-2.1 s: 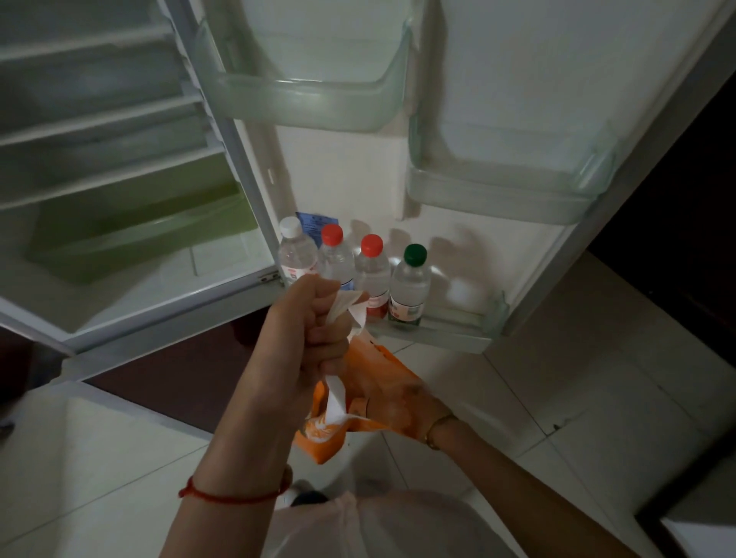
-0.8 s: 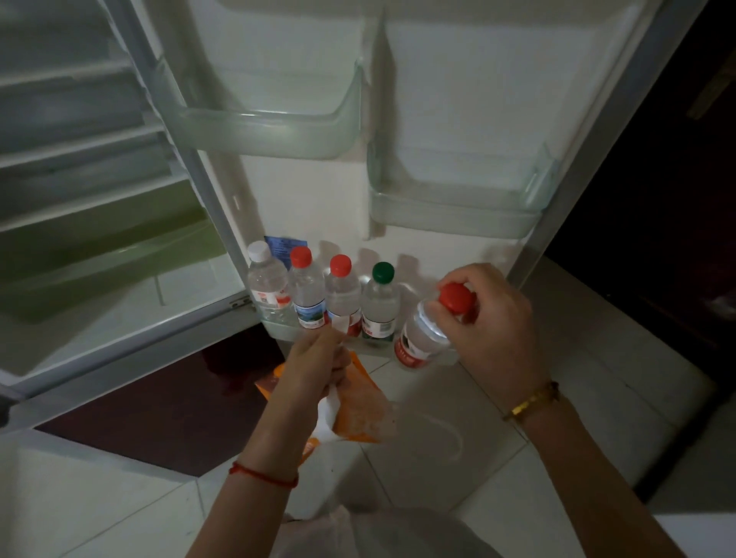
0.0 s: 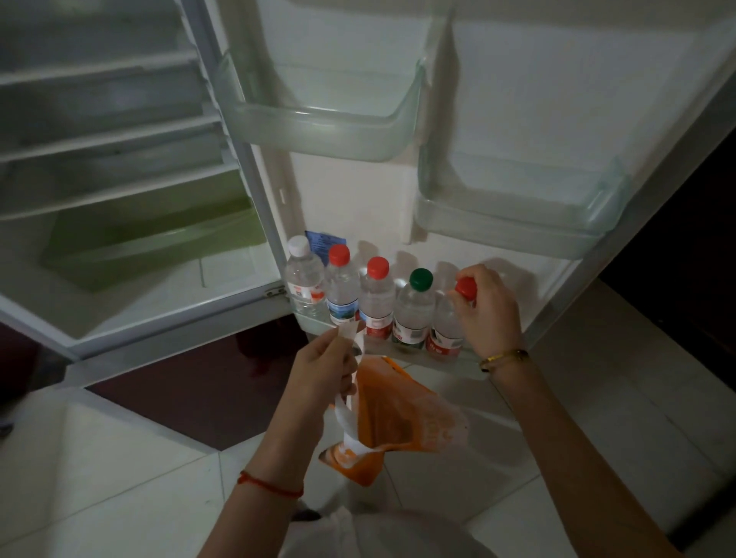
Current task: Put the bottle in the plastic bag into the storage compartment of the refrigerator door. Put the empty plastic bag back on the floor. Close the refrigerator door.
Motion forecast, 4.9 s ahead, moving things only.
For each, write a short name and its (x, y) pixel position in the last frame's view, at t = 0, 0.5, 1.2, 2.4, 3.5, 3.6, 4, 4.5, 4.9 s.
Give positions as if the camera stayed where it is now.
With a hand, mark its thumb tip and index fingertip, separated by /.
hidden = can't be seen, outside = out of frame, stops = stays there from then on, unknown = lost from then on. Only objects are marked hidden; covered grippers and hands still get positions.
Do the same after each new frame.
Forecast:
red-capped water bottle with red label: (452, 320) (468, 314) (468, 314) (468, 314) (468, 314) (468, 314) (468, 314) hidden hidden
orange plastic bag: (389, 416) (345, 410) (245, 441) (148, 475) (154, 473) stops
left hand: (348, 340)/(364, 349) (303, 347)/(320, 353) (68, 433)/(88, 431) outside (105, 385)/(114, 359) (122, 383)/(132, 353) (273, 354)/(268, 305) (581, 287)/(592, 222) (601, 264)/(593, 220)
right hand: (449, 292)/(459, 283) (400, 299)/(408, 298) (153, 379)/(158, 379) (78, 404)/(89, 400) (163, 380)/(181, 364) (194, 378)/(205, 362) (378, 364)/(383, 339) (677, 270)/(711, 236) (662, 208)/(691, 183)

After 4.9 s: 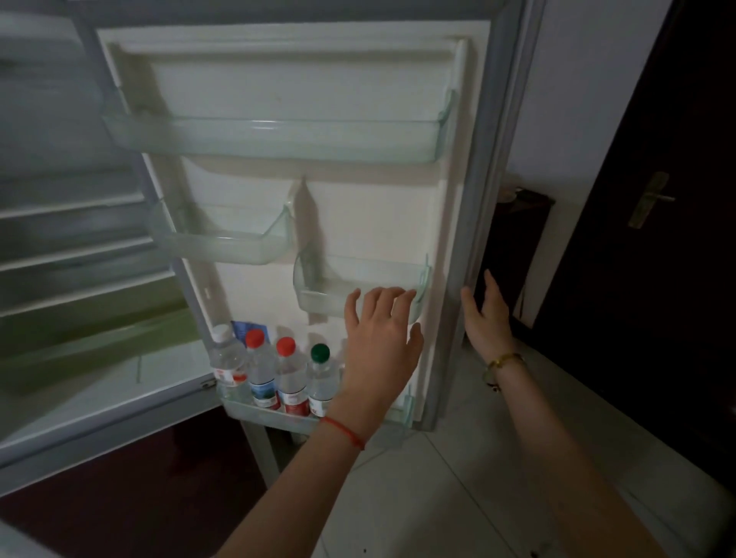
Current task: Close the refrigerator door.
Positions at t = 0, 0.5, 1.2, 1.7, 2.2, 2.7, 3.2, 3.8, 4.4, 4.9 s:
upper refrigerator door: (316, 213) (317, 218) (282, 271) (124, 390) outside outside outside outside outside outside
left hand: (414, 326)/(408, 297) (414, 333)/(411, 311) (321, 477)/(301, 407) outside outside unknown
right hand: (465, 287)/(488, 270) (461, 296)/(476, 276) (417, 420)/(444, 392) outside/(270, 510) outside outside outside outside outside outside

